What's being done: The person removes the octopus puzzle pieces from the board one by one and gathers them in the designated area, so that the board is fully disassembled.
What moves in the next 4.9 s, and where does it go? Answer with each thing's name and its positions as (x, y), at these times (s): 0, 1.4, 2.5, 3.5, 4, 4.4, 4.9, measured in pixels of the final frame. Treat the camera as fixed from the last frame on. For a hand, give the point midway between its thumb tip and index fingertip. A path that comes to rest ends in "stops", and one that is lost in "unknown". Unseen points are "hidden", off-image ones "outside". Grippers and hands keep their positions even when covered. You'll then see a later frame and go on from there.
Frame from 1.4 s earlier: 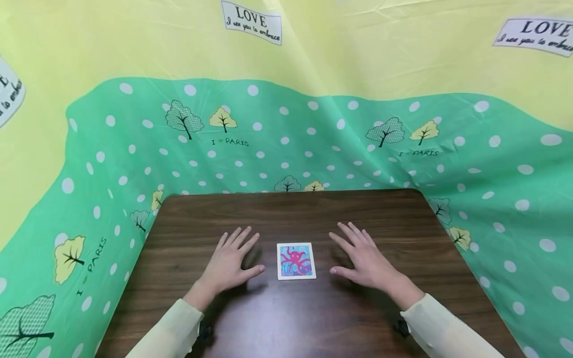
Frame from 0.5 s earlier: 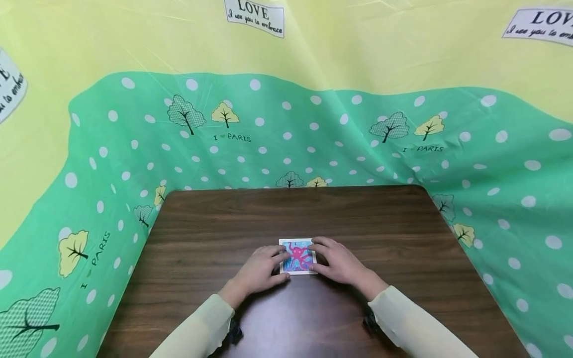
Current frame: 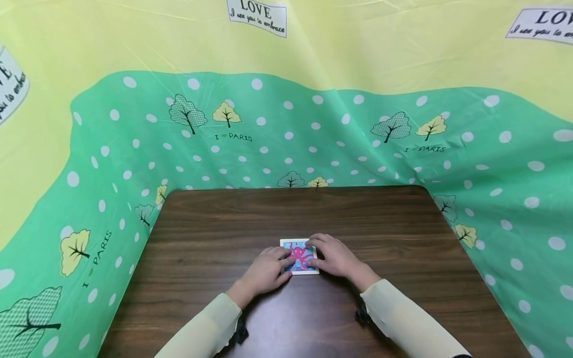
right hand: (315, 255) (309, 247) (308, 250) (310, 249) (312, 244) (313, 245) (318, 243)

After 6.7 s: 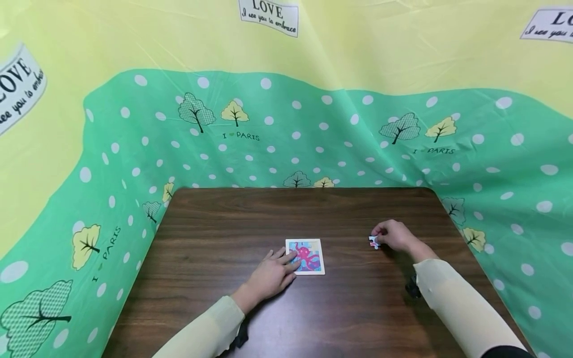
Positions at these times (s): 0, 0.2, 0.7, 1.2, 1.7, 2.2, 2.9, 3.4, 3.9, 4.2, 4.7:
right hand: (385, 239) (384, 239) (384, 242) (381, 238) (354, 238) (325, 247) (317, 245) stops

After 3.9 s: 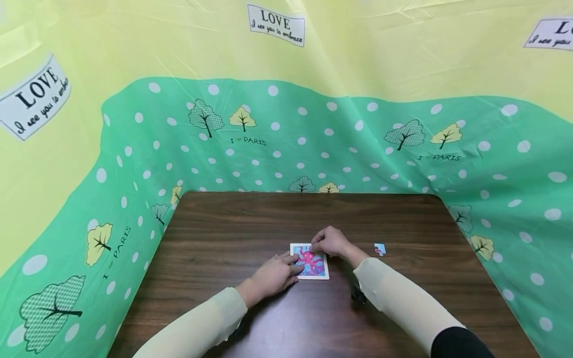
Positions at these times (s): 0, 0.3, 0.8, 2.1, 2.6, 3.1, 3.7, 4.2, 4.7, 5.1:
blue and pink edge puzzle piece: (308, 251) (308, 249) (308, 249) (308, 247) (322, 243) (347, 240) (362, 245) stops
right hand: (320, 249) (320, 250) (321, 249) (320, 247) (336, 242) (361, 239) (376, 245) stops

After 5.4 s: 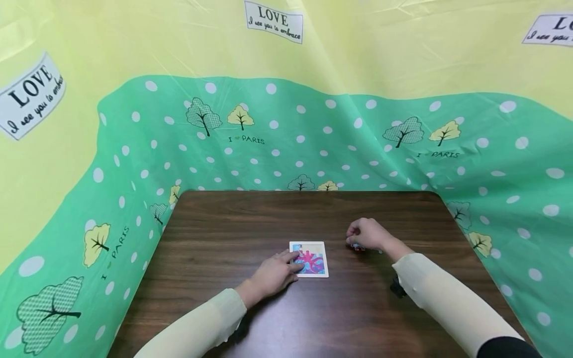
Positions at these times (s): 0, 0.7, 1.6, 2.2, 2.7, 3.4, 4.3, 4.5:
right hand: (358, 241) (317, 249) (309, 250) (307, 248) (307, 248) (309, 248) (313, 242) (317, 239)

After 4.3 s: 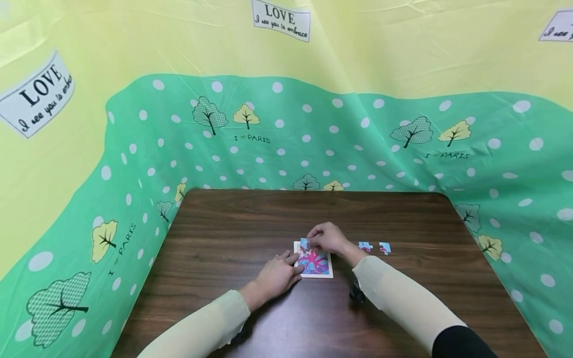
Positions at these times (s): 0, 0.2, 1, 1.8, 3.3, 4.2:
light blue corner puzzle piece: (304, 244) (309, 240) (343, 242) (344, 244) hidden hidden
right hand: (317, 243) (322, 239) (355, 240) (357, 243) (330, 260) (329, 261)

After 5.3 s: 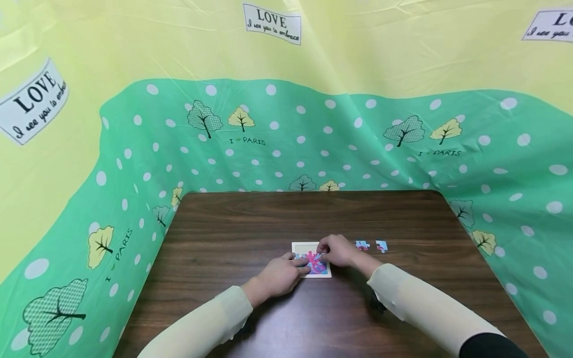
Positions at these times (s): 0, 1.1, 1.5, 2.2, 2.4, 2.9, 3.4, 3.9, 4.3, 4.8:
pink and purple edge puzzle piece: (320, 256) (343, 255) (364, 261) (384, 263) stops
right hand: (328, 258) (355, 253) (375, 258) (396, 262) (398, 262) (397, 261) (397, 261) (380, 252) (346, 247) (320, 254)

